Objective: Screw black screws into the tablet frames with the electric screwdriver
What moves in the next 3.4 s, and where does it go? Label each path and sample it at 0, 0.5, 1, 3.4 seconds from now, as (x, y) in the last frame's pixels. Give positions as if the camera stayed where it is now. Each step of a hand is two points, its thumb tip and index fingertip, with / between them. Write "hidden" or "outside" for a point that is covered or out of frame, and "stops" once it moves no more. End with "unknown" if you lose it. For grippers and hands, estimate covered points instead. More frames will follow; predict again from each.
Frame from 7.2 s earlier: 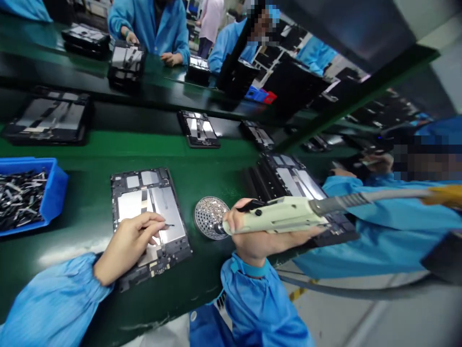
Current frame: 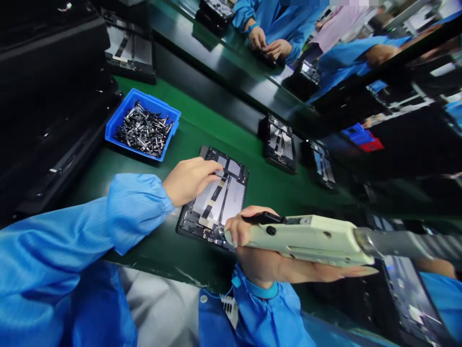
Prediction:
cream electric screwdriver: hidden hidden (376, 258) (254, 128)
left hand: (217, 174)/(220, 171) (226, 154)/(225, 160) (208, 157)/(204, 160) (198, 158)/(199, 162)

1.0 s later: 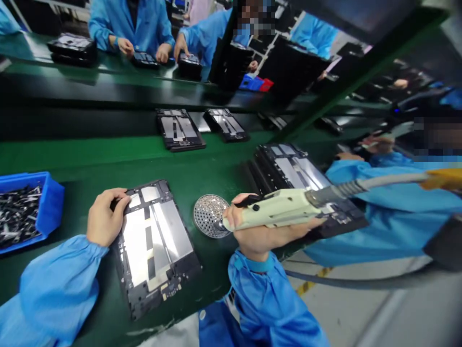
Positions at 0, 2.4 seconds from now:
cream electric screwdriver: (273, 209) (113, 165)
black tablet frame: (155, 243) (114, 271)
right hand: (323, 223)/(245, 203) (136, 148)/(96, 168)

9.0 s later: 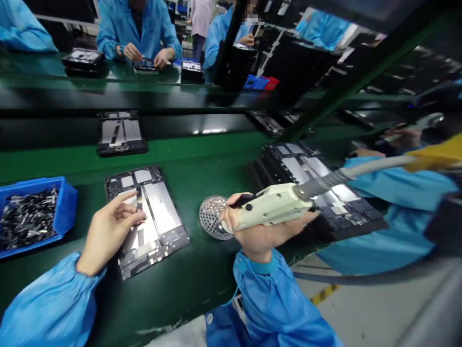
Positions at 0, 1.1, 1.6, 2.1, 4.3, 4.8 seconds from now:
cream electric screwdriver: (269, 207) hidden hidden (185, 174) hidden (258, 128)
black tablet frame: (147, 218) (147, 218) (147, 218) (147, 218) (129, 141) (109, 134)
black tablet frame: (121, 132) (121, 132) (121, 132) (121, 132) (121, 132) (71, 109)
small thin black part: (142, 220) (110, 180) (113, 178) (121, 188) hidden hidden
left hand: (147, 211)/(140, 199) (108, 181)/(107, 186) (111, 178)/(112, 177) (118, 187)/(121, 189) (107, 129)/(99, 130) unknown

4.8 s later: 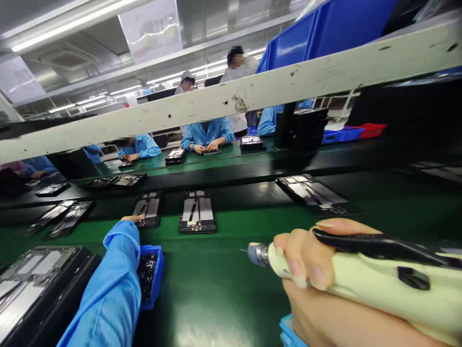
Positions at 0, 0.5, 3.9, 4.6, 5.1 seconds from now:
cream electric screwdriver: (375, 281) outside outside outside (311, 297)
black tablet frame: (172, 202) (162, 195) (233, 313) stops
small thin black part: hidden hidden (247, 316) (245, 313) (200, 244)

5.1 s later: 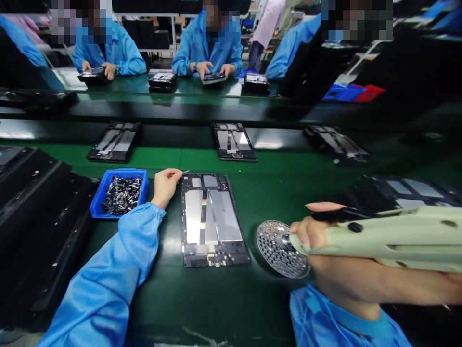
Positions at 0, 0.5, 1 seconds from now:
cream electric screwdriver: (299, 197) (229, 154) (190, 145)

